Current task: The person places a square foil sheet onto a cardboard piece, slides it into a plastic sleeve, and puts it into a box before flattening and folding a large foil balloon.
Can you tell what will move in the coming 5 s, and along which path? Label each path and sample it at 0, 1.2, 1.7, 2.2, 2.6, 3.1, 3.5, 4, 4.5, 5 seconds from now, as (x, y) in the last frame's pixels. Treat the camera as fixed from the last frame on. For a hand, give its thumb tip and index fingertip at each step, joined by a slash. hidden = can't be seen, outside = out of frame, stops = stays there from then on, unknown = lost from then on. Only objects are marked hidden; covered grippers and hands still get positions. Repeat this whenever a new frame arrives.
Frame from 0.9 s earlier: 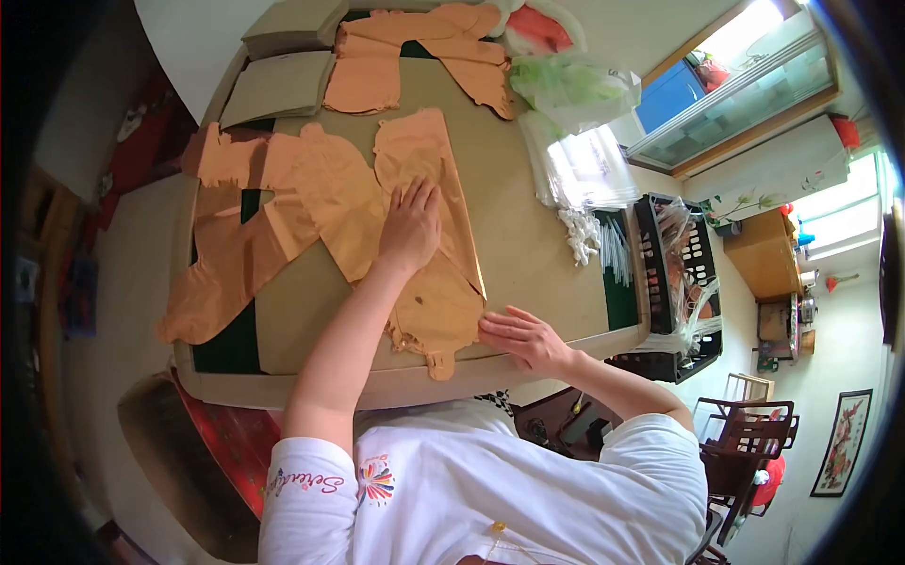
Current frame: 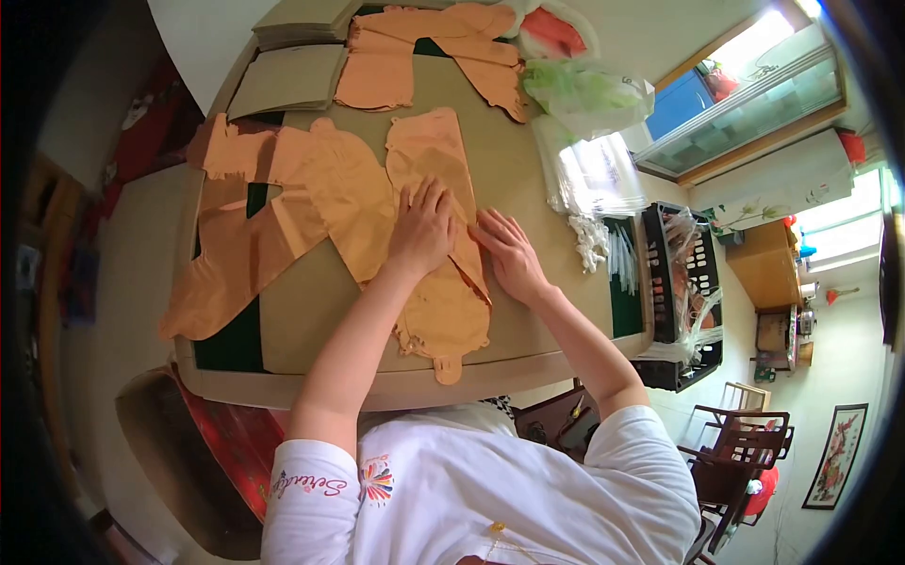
rose gold foil letter balloon: (436, 251) (438, 243) (431, 230) (423, 224) (413, 233) (425, 243) (439, 239) (436, 233) (435, 233) (442, 238)
left hand: (451, 216)/(445, 190) (456, 200)/(462, 173) (451, 187)/(469, 159) (439, 120)/(446, 98) (314, 170)/(302, 161) (365, 214)/(363, 228) (437, 207)/(427, 201) (431, 222)/(416, 185) (429, 221)/(412, 183) (430, 222)/(419, 188)
right hand: (491, 247)/(475, 227) (462, 205)/(463, 180) (464, 206)/(465, 181) unknown

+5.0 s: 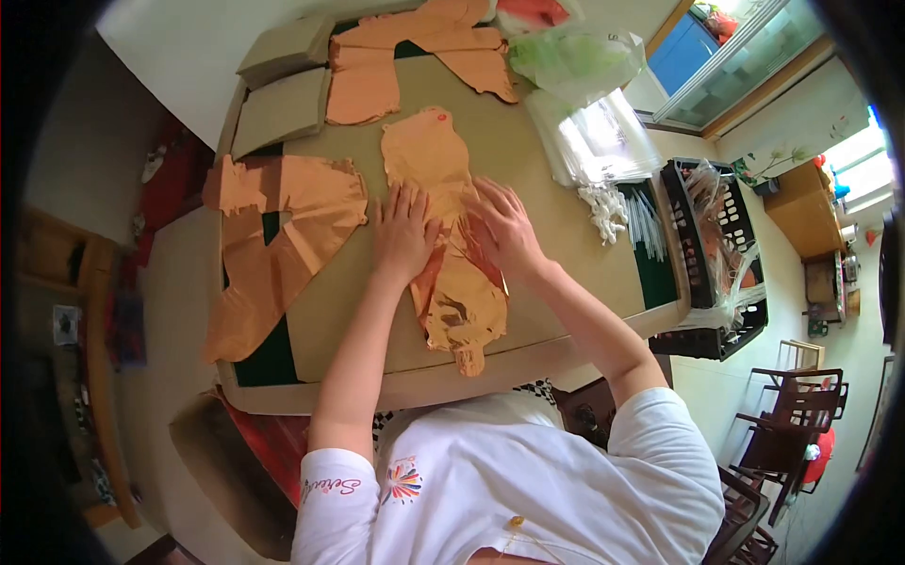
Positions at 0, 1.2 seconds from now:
right hand: (480, 222)/(466, 198) (459, 205)/(454, 178)

